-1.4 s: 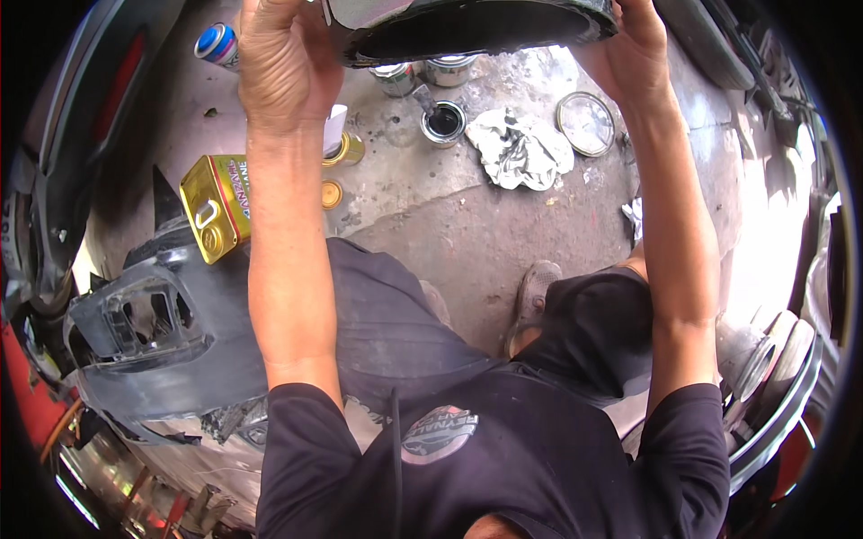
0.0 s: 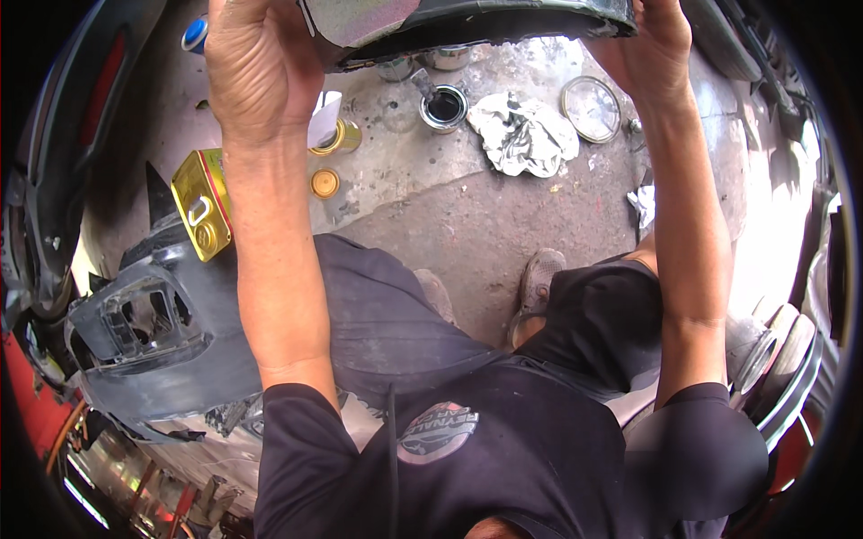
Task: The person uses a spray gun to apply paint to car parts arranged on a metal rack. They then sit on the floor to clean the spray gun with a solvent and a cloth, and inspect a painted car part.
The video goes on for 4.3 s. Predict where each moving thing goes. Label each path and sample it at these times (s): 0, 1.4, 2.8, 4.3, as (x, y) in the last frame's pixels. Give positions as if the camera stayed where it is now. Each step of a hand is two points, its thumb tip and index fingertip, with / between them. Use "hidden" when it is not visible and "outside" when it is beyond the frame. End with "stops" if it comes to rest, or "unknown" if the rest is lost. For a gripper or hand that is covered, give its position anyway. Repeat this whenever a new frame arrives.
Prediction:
paint-stained rectangular metal tin: (469, 20) (453, 28) (472, 39) (461, 41)

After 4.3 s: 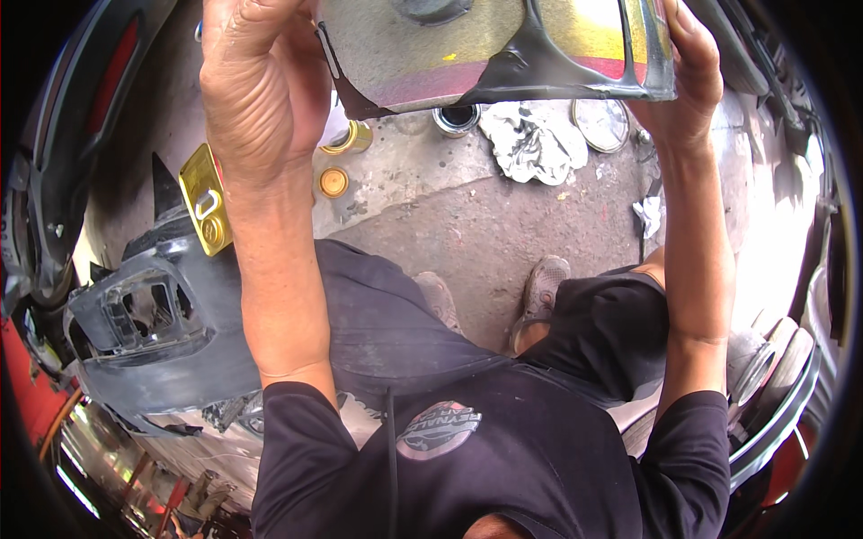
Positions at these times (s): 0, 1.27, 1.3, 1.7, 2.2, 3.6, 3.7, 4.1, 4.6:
right hand: (689, 15)/outside (667, 4)/outside (668, 4)/outside unknown

